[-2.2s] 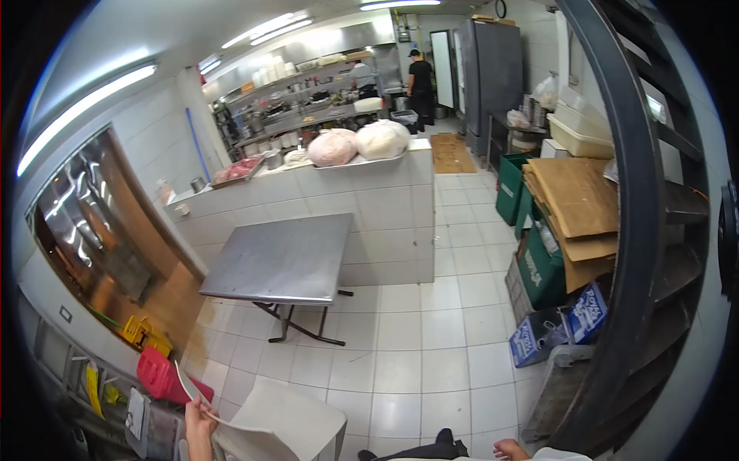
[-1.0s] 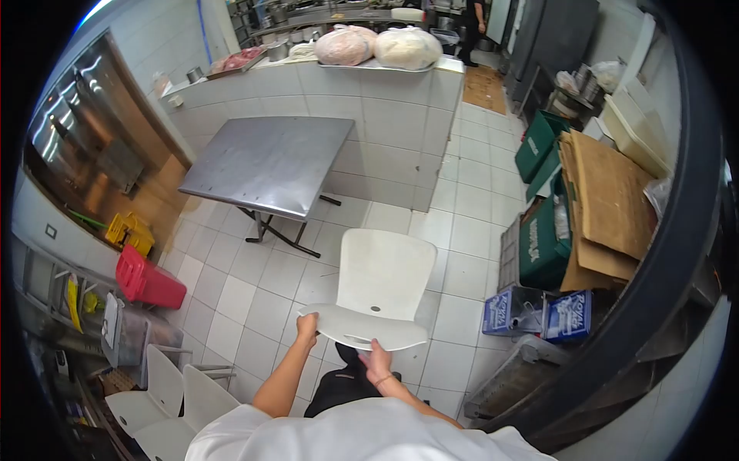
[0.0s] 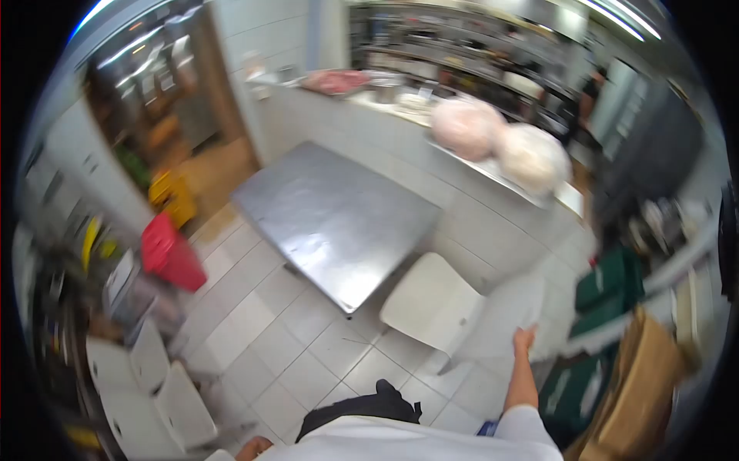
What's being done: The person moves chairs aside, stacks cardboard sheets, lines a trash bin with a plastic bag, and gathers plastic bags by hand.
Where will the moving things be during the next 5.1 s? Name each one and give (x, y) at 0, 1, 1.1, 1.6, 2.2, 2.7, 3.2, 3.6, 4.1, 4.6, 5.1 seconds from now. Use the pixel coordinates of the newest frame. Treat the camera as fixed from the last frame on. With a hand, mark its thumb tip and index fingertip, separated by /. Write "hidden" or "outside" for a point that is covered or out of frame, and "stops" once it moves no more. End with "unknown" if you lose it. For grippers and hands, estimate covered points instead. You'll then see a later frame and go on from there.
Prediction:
white plastic chair: (464, 317) (425, 298) stops
white plastic chair: (129, 363) (129, 363) (129, 363) (129, 363) (129, 363) (104, 344) (107, 345) (106, 346) (109, 341) (127, 328) (147, 284)
left hand: (271, 429)/(268, 431) (137, 432)/(138, 433) (128, 421)/(130, 422) (86, 379)/(86, 379) (86, 372)/(85, 372) (92, 365)/(89, 370) (90, 353)/(93, 361) (89, 354)/(92, 359) (88, 337)/(93, 344) (85, 285)/(87, 292) (105, 238)/(107, 244)
right hand: (521, 326)/(538, 320) (273, 397)/(278, 394) (249, 387)/(253, 386) (253, 359)/(258, 359) (202, 293)/(208, 294) (196, 316)/(203, 319) (193, 311)/(198, 314) (198, 318)/(204, 321) (191, 310)/(197, 312) (203, 321)/(209, 323) (234, 322)/(239, 325)

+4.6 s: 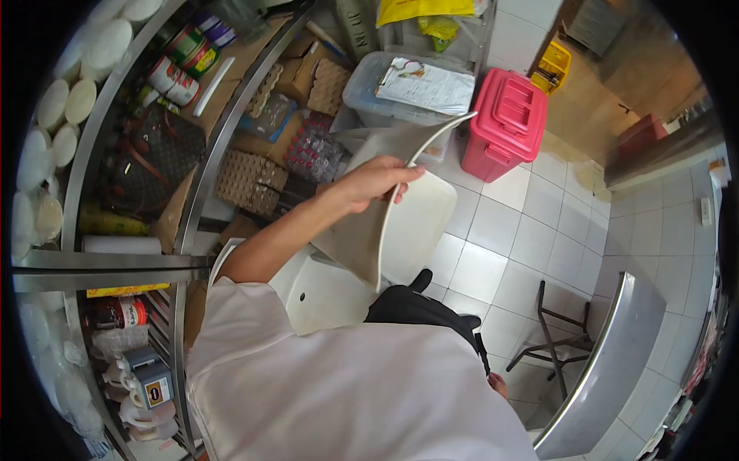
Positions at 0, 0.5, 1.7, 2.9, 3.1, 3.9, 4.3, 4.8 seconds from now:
white plastic chair: (387, 213) (539, 265) (581, 208) (638, 249) (636, 249) hidden hidden hidden
left hand: (423, 164)/(410, 180) (601, 255)/(586, 256) (588, 145)/(585, 151) (665, 227)/(663, 224) (666, 233)/(661, 233) (555, 291)/(551, 291) (487, 306)/(487, 305) (351, 341)/(353, 337)
right hand: (491, 370)/(489, 369) (498, 385)/(496, 382) (533, 363)/(528, 362) (570, 242)/(566, 242) (553, 181)/(547, 183) (462, 151)/(461, 153) (461, 153)/(459, 154) (454, 185)/(455, 186)

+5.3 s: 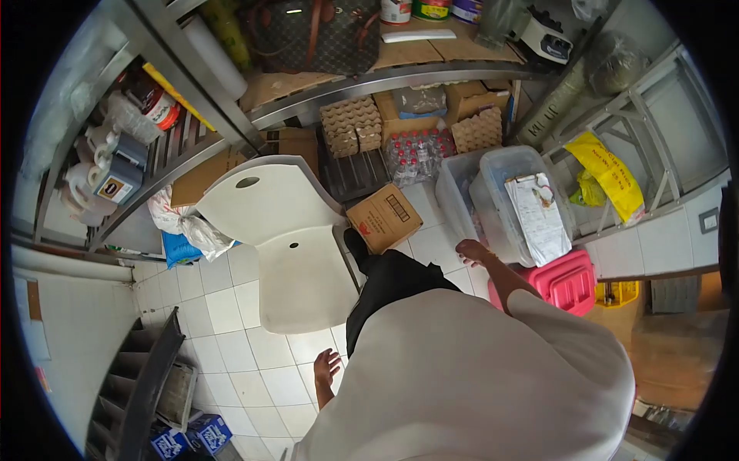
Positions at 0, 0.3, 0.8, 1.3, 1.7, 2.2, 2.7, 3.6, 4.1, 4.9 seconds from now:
left hand: (326, 347)/(331, 345) (344, 368)/(349, 364) (347, 361)/(351, 358) (353, 387)/(353, 384) (388, 371)/(390, 369) (404, 381)/(407, 377) (433, 421)/(434, 417) outside outside outside
right hand: (457, 245)/(458, 245) (463, 224)/(463, 223) (439, 205)/(442, 206) (274, 178)/(277, 154) (286, 173)/(283, 167) (306, 165)/(302, 160) (337, 183)/(342, 192) (251, 360)/(254, 356) (228, 454)/(230, 456) (202, 446)/(204, 444)

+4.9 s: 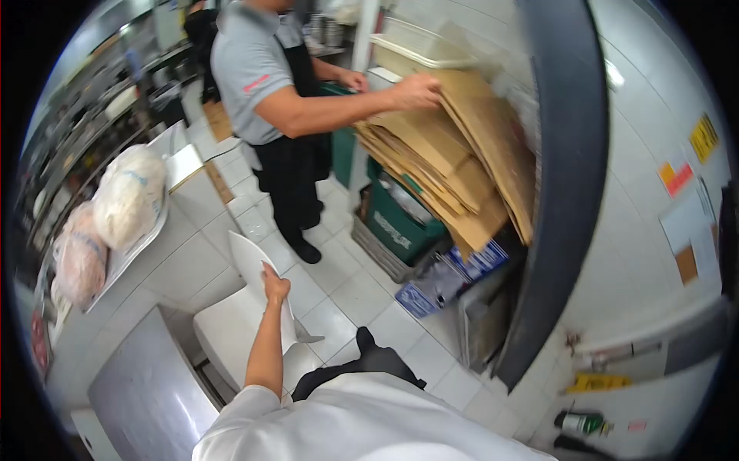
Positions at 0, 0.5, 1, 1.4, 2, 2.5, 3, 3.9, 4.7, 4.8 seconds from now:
white plastic chair: (252, 317) (231, 333) (234, 337) (232, 335) (234, 335) (226, 327) (223, 303) stops
left hand: (282, 279)/(263, 260) (252, 309)/(239, 305) (251, 319)/(241, 316) (256, 326)/(243, 318) (260, 328)/(244, 318) (255, 294)/(238, 283) (263, 236)/(260, 232) (255, 171)/(255, 170) (275, 189)/(274, 189) (275, 185)/(274, 186)
right hand: (426, 396)/(424, 395) (445, 284)/(443, 283) (390, 333)/(388, 334) (372, 364)/(371, 363) (392, 392)/(392, 394) (403, 283)/(401, 283) (373, 251)/(373, 253) (363, 64)/(363, 63) (547, 142)/(563, 141) (552, 147)/(559, 151)

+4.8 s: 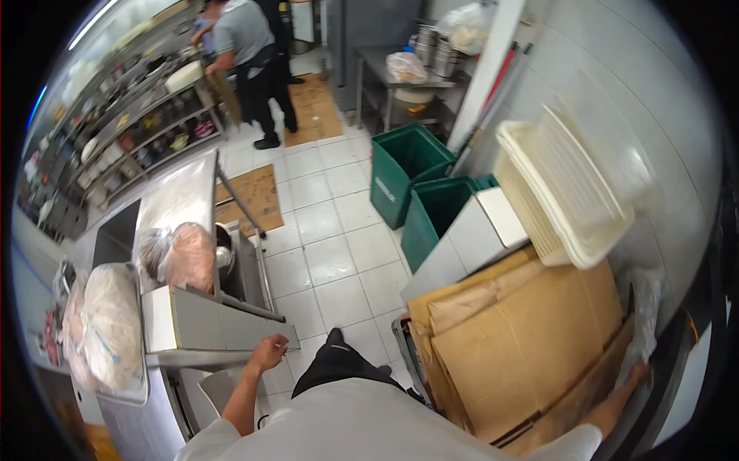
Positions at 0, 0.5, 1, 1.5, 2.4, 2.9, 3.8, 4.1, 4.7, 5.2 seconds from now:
clear plastic bag: (643, 317) (633, 312) (568, 311) (530, 313) (556, 401) (579, 442) hidden hidden (398, 411) outside
green trash bin: (408, 173) (408, 173) (408, 168) (405, 170) (339, 234) (331, 320) (329, 309) (337, 298) (345, 320) (345, 320)
left hand: (285, 344)/(285, 340) (352, 227)/(352, 221) (407, 176)/(409, 169) (404, 178)/(403, 173) (347, 277)/(348, 277) (333, 371)/(339, 367) (326, 333)/(325, 334) (340, 335)/(337, 337) (371, 445)/(397, 446) outside
right hand: (641, 352)/(644, 358) (638, 320)/(643, 318) (528, 358)/(547, 349) (515, 354)/(528, 349) (571, 456)/(581, 455) unknown

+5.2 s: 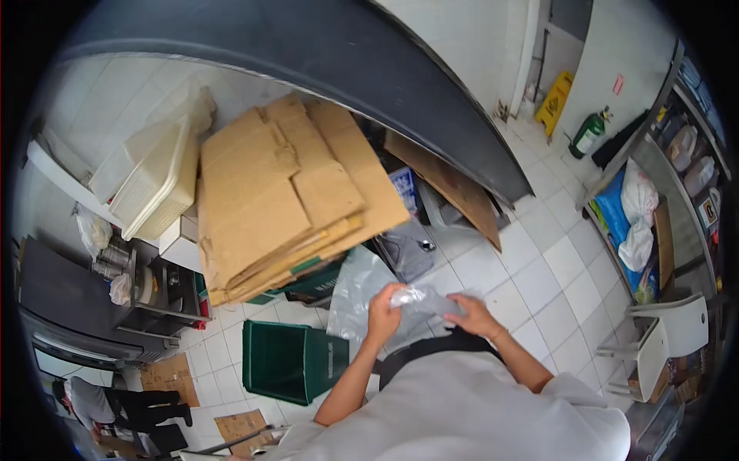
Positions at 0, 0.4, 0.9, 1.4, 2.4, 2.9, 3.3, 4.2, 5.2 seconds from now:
clear plastic bag: (381, 300) (486, 275) (549, 294) (571, 357) (621, 332) (600, 315) (576, 297) (589, 300) (608, 331)
cardboard sheet with red logo: (448, 187) (448, 187) (448, 187) (448, 187) (476, 198) (458, 191) (467, 188) (523, 245) (582, 384)
left hand: (397, 297)/(406, 283) (496, 288)/(495, 276) (424, 177)/(411, 181) (424, 168)/(422, 167) (443, 190)/(427, 197) (417, 166)/(415, 162) (445, 166)/(442, 162) (539, 261)/(525, 250) (594, 457)/outside
right hand: (447, 314)/(451, 295) (497, 293)/(506, 259) (553, 306)/(563, 312) (576, 359)/(580, 366) (613, 333)/(613, 334) (600, 273)/(603, 273) (607, 277)/(609, 275) (577, 289)/(566, 296) (593, 315)/(576, 325)

